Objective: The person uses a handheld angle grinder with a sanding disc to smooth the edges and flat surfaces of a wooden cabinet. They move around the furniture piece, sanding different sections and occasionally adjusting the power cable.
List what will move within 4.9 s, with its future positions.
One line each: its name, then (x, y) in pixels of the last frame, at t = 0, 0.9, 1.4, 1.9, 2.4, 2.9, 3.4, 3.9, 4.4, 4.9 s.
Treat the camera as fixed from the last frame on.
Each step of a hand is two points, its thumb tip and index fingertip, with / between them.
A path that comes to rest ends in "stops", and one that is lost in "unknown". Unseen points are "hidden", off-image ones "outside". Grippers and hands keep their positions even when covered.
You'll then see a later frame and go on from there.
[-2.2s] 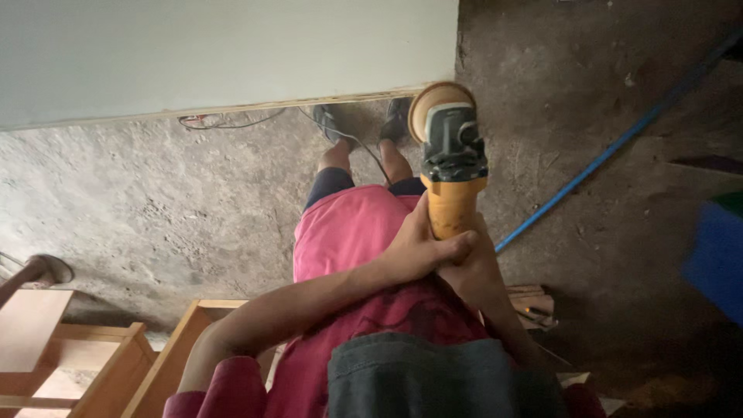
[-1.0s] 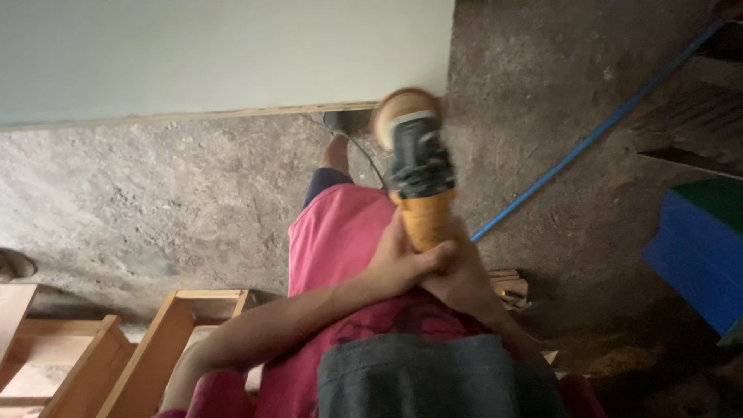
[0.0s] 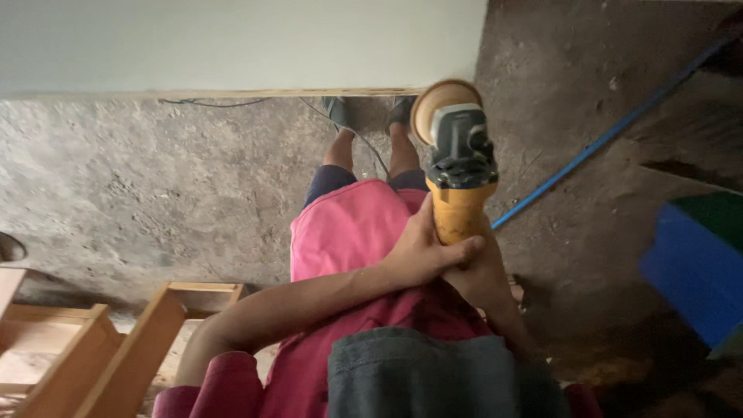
yellow angle grinder: (461, 180) (381, 173) (380, 174) (377, 171) (370, 172) (426, 178) (420, 175) (400, 178) (479, 176) (397, 173)
left hand: (477, 245)/(465, 193) (399, 240)/(393, 189) (402, 239)/(393, 189) (396, 237)/(390, 183) (399, 234)/(391, 192) (442, 244)/(433, 191) (442, 240)/(433, 191) (437, 237)/(429, 200) (495, 243)/(480, 189) (418, 237)/(404, 182)
right hand: (435, 254)/(451, 209) (376, 254)/(392, 211) (366, 251)/(385, 204) (364, 251)/(380, 207) (364, 251)/(379, 205) (404, 253)/(421, 205) (402, 249)/(413, 209) (398, 256)/(410, 207) (449, 249)/(466, 206) (393, 257)/(405, 206)

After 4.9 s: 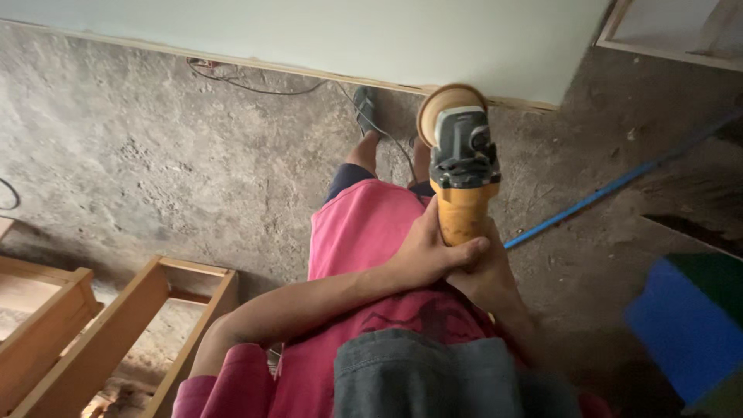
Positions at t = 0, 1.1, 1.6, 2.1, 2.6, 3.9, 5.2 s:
yellow angle grinder: (463, 181) (354, 163) (367, 166) (429, 175) (416, 175) (498, 178) (391, 159)
left hand: (482, 246)/(469, 191) (372, 224)/(370, 181) (389, 228)/(385, 187) (441, 242)/(438, 189) (438, 239)/(431, 199) (510, 249)/(502, 194) (392, 228)/(396, 178)
right hand: (441, 262)/(461, 215) (348, 248)/(365, 197) (356, 247)/(371, 199) (397, 249)/(415, 207) (408, 257)/(424, 211) (465, 257)/(481, 213) (371, 242)/(394, 194)

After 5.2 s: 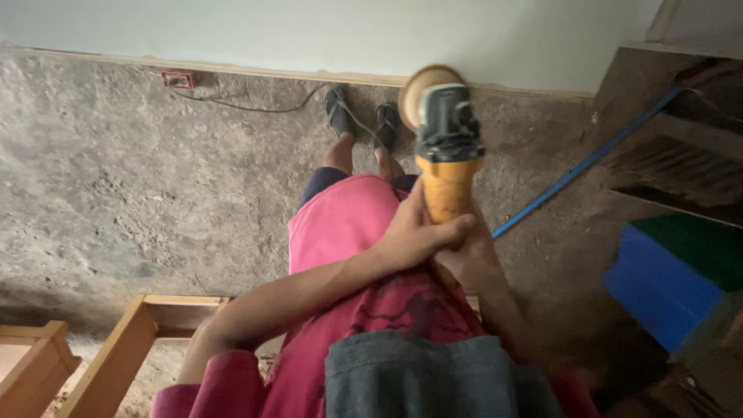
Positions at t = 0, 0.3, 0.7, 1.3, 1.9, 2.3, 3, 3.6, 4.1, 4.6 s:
yellow angle grinder: (448, 160) (446, 164) (540, 178) (512, 173) (145, 269) outside outside outside outside outside
left hand: (465, 224)/(456, 178) (474, 223)/(464, 185) (543, 224)/(526, 189) (521, 246)/(501, 189) (193, 313)/(158, 270) outside outside outside outside outside
right hand: (431, 242)/(450, 193) (433, 245)/(446, 196) (506, 241)/(513, 215) (475, 234)/(484, 201) (221, 304)/(166, 278) (45, 343)/outside outside outside outside outside

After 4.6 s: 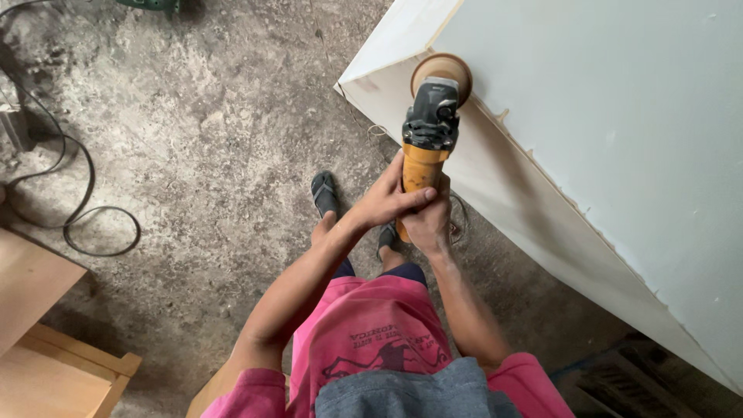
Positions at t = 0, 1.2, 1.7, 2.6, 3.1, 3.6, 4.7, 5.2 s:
yellow angle grinder: (427, 149) (574, 288) (622, 328) (675, 386) (694, 399) (702, 407) outside outside
black power cable: (460, 215) (460, 215) (460, 215) (460, 215) (460, 215) (460, 215) (593, 383) (609, 395)
left hand: (432, 194)/(426, 146) (575, 320)/(567, 279) (617, 355)/(613, 322) (672, 406)/(671, 380) (684, 415)/(683, 389) outside/(698, 401) (625, 410)/(624, 404) outside/(630, 417)
right hand: (396, 195)/(425, 170) (545, 315)/(563, 296) (593, 350)/(608, 339) (652, 400)/(663, 391) (674, 412)/(683, 403) (677, 411)/(686, 403) outside outside

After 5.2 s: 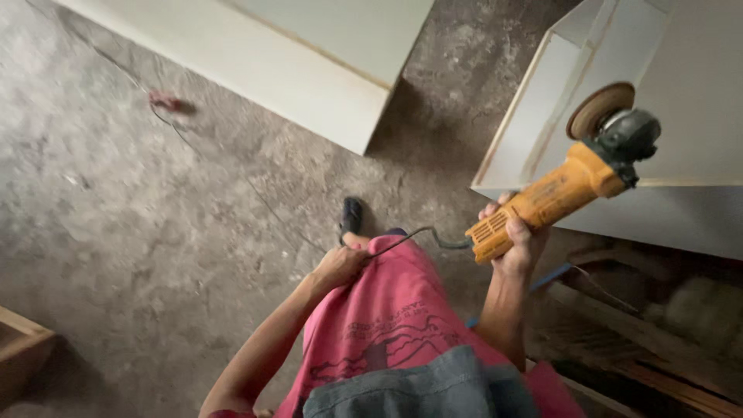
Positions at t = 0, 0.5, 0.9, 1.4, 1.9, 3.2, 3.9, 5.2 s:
yellow angle grinder: (569, 182) (602, 164) (524, 84) (472, 96) (440, 107) (396, 125) (394, 118) (438, 38)
black power cable: (371, 255) (414, 256) (334, 140) stops
left hand: (364, 260)/(364, 261) (412, 269)/(411, 263) (503, 149)/(478, 119) (503, 123)/(469, 104) (462, 137)/(431, 116) (428, 131)/(402, 121) (422, 127)/(400, 120) (468, 46)/(437, 30)
right hand: (514, 220)/(528, 189) (549, 222)/(551, 185) (513, 144)/(502, 118) (466, 155)/(460, 131) (440, 134)/(421, 130) (396, 151)/(386, 139) (394, 140)/(380, 136) (428, 76)/(422, 60)

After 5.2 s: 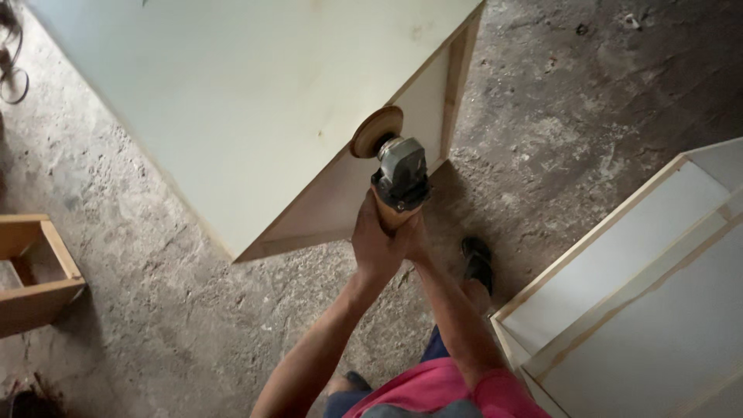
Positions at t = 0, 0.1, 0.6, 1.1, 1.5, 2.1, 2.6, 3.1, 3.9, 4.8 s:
yellow angle grinder: (396, 183) (404, 177) (448, 137) (537, 116) (541, 128) (619, 164) (611, 176) (659, 145) (644, 137) (660, 135)
left hand: (413, 217)/(374, 184) (422, 208)/(378, 175) (465, 170)/(421, 134) (521, 177)/(492, 115) (512, 212)/(474, 155) (535, 250)/(577, 213) (502, 234)/(495, 225) (454, 150)/(432, 117) (466, 144)/(437, 116) (460, 145)/(426, 124)
right hand: (382, 220)/(387, 194) (388, 213)/(394, 187) (420, 178)/(432, 150) (479, 165)/(496, 136) (507, 161)/(518, 128) (568, 210)/(558, 193) (582, 200)/(578, 187) (645, 162)/(633, 160) (637, 147)/(622, 154) (640, 154)/(630, 154)

